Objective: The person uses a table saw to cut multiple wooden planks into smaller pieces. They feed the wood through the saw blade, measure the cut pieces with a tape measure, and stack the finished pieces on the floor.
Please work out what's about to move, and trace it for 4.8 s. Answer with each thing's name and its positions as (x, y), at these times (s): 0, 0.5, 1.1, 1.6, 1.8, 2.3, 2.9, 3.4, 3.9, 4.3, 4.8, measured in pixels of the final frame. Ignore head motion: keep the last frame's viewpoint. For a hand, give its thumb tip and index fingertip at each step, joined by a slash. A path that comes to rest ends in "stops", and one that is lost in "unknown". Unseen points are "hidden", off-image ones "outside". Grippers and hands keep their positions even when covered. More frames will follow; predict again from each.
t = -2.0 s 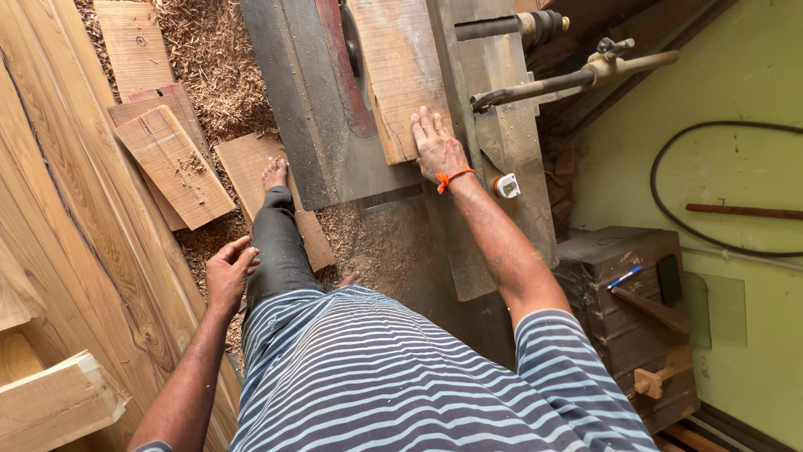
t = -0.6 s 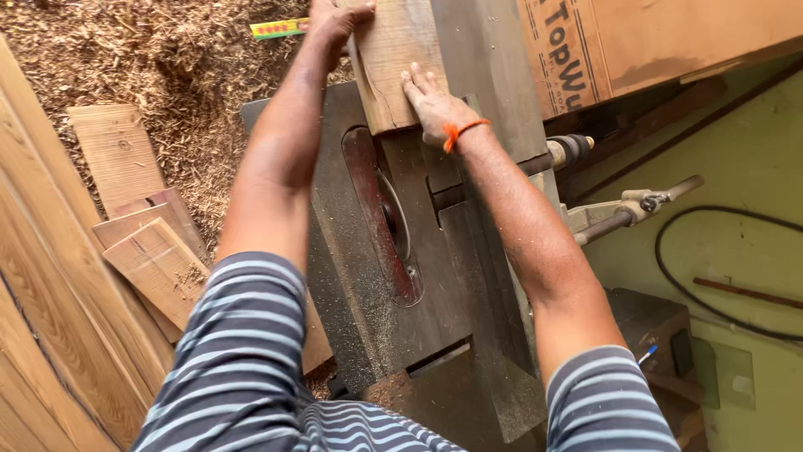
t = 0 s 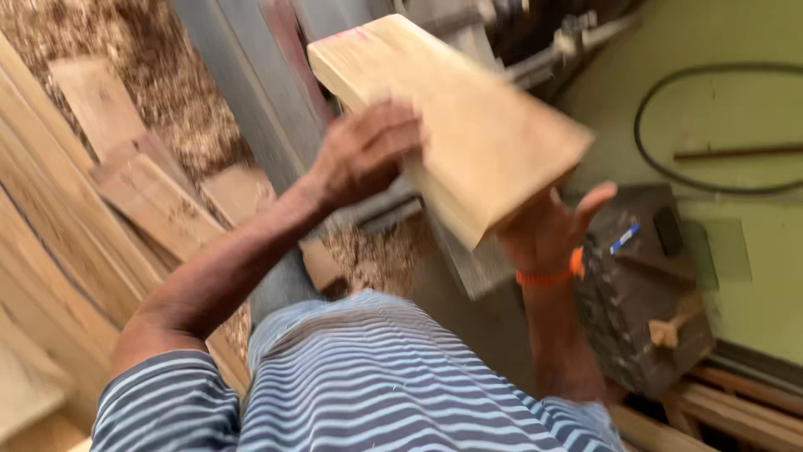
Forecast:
brown plank with pink-marked end: (452, 119) (405, 191) (405, 164) (386, 116) (374, 92) (354, 40) outside outside (172, 384) outside outside
left hand: (404, 152)/(416, 138) (404, 263)/(390, 243) (400, 224)/(395, 208) (380, 224)/(380, 210) (300, 269)/(296, 257) (218, 248)/(215, 236) outside outside (165, 446)/(162, 436) outside outside
right hand: (590, 197)/(508, 156) (456, 255)/(446, 246) (442, 244)/(432, 217) (427, 185)/(410, 165) (414, 158)/(395, 134) (384, 94)/(365, 60) (360, 13)/outside (432, 64)/(427, 43) (368, 310)/(353, 298) (331, 342)/(317, 331) (96, 366)/(116, 331)

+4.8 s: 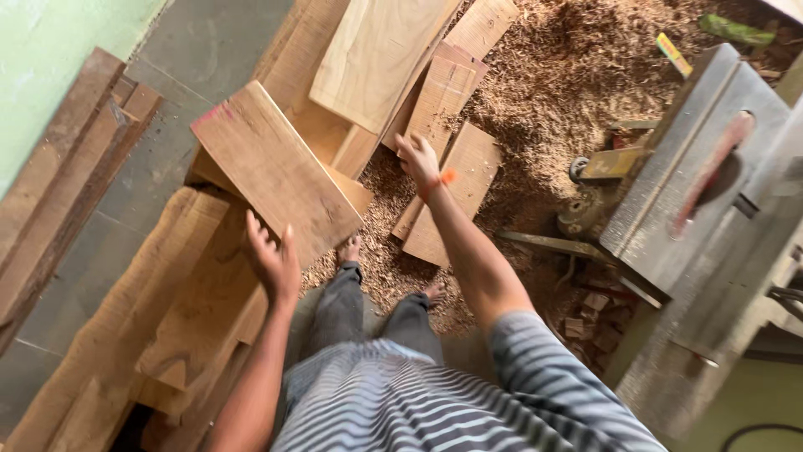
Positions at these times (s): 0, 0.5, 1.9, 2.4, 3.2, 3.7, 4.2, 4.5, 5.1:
pale plank with knot hole: (376, 56) (421, 125) (686, 309) (674, 300) (695, 270) (700, 255) (710, 240) (716, 229) (734, 203)
left hand: (288, 229)/(247, 213) (370, 229)/(380, 224) (633, 307)/(632, 286) (617, 278)/(616, 276) (641, 249)/(641, 244) (647, 235)/(646, 231) (655, 219)/(655, 215) (662, 207)/(660, 203) (685, 181)/(683, 178)
right hand: (396, 138)/(408, 134) (457, 175)/(442, 177) (597, 339)/(623, 326) (618, 355)/(636, 334) (632, 330)/(655, 307) (638, 312)/(656, 291) (656, 298)/(671, 276) (666, 288)/(677, 264) (674, 263)/(689, 239)

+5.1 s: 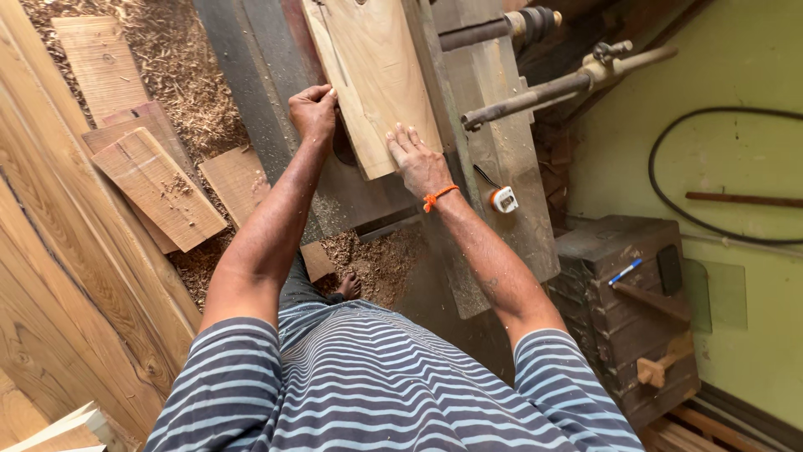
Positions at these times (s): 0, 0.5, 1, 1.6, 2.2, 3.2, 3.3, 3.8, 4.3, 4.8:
pale plank with knot hole: (374, 78) (371, 55) (366, 30) outside outside outside (170, 6) (6, 435) (8, 359) outside
narrow pale wood strip: hidden (340, 72) (332, 43) (318, 3) outside (185, 356) (183, 412) outside outside hidden
left hand: (333, 89)/(331, 85) (325, 64)/(324, 61) (316, 35)/(315, 33) outside outside (191, 361)/(159, 334) (186, 412)/(149, 390) outside outside outside
right hand: (406, 164)/(391, 134) (394, 147)/(383, 110) (388, 123)/(376, 84) (378, 42)/(352, 11) outside outside (314, 57)/(314, 38) (86, 425)/(26, 402) (53, 328)/(5, 336) (279, 430)/(273, 422)

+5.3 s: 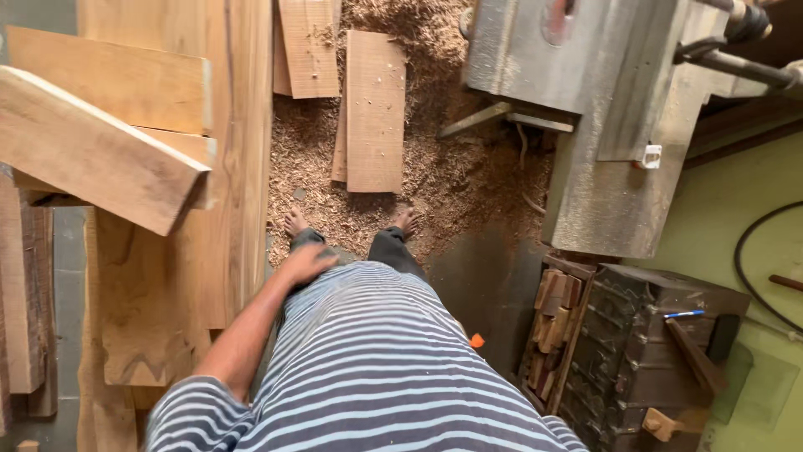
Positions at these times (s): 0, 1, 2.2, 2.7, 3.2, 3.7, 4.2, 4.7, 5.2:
orange-brown plank with dark streak: (309, 40) (309, 40) (299, 28) (342, 143) (432, 96) (496, 58) (499, 72) stops
white and orange tape measure: (650, 156) hidden hidden (485, 254) (529, 253) (549, 230) (507, 180) (459, 148) (432, 135)
left hand: (336, 252)/(326, 240) (304, 109)/(303, 120) (292, 38)/(287, 63) (312, 144)/(286, 122) (383, 175)/(361, 162) (483, 156)/(479, 156) (518, 195)/(514, 152) (463, 155)/(460, 142) (437, 136)/(432, 134)
right hand: (444, 311)/(439, 307) (626, 184)/(653, 172) (510, 275)/(525, 275) (499, 254)/(489, 241) (536, 248)/(532, 242) (552, 235)/(552, 226) (510, 172)/(491, 183) (546, 135)/(548, 132) (543, 126)/(548, 133)

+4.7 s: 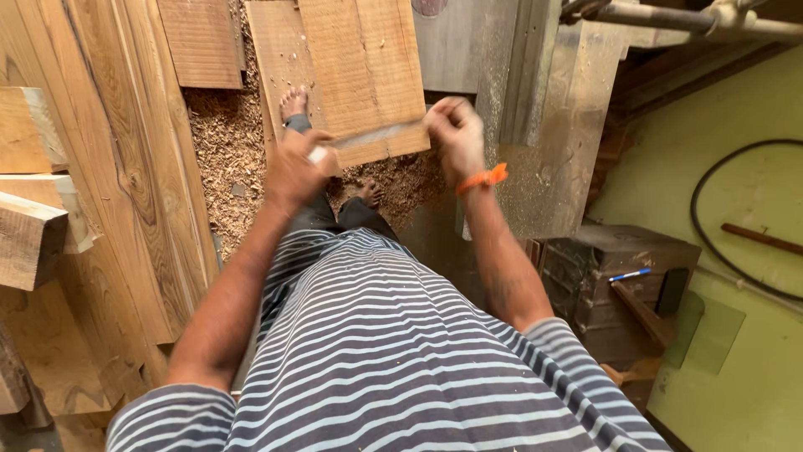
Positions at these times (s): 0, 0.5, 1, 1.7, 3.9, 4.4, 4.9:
white and orange tape measure: (319, 154) (298, 138) (300, 138) (217, 79) outside outside (185, 36)
left hand: (332, 157)/(331, 142) (310, 135)/(306, 133) (310, 135)/(307, 134) (183, 66)/(189, 69) outside outside (102, 81)/(119, 80)
right hand: (423, 122)/(427, 117) (427, 108)/(437, 113) (427, 104)/(433, 115) (212, 88)/(208, 55) outside outside (167, 28)/(175, 36)

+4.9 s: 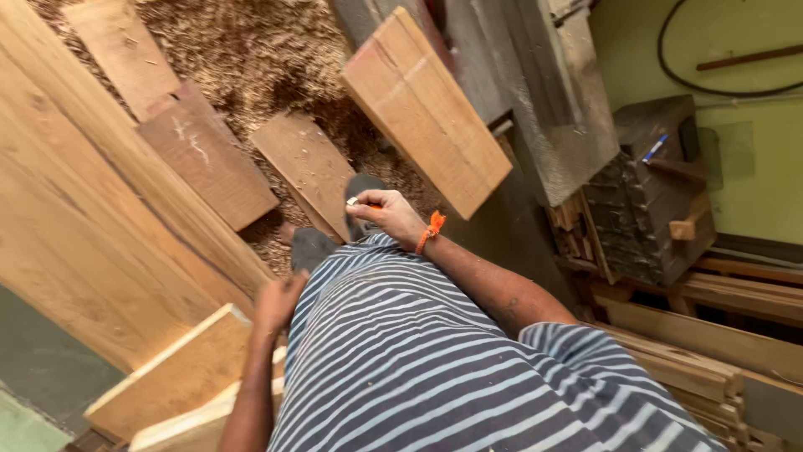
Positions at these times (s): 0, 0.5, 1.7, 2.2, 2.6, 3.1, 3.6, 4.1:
orange-brown plank with dark streak: (427, 113) (427, 113) (427, 113) (427, 113) (427, 113) (427, 113) (432, 136) (426, 116)
white and orange tape measure: (356, 205) (469, 195) (424, 218) (428, 217) (429, 217) (429, 217) (436, 208) (475, 202)
left hand: (295, 265)/(287, 257) (482, 196)/(469, 172) (430, 210)/(424, 212) (434, 210)/(428, 211) (436, 209)/(430, 211) (436, 208)/(430, 211) (449, 198)/(436, 202) (487, 189)/(476, 190)
right hand: (349, 207)/(346, 208) (473, 181)/(463, 183) (499, 166)/(487, 141) (501, 165)/(489, 135) (496, 165)/(489, 131) (495, 165)/(488, 131) (499, 163)/(489, 131) (531, 157)/(519, 134)

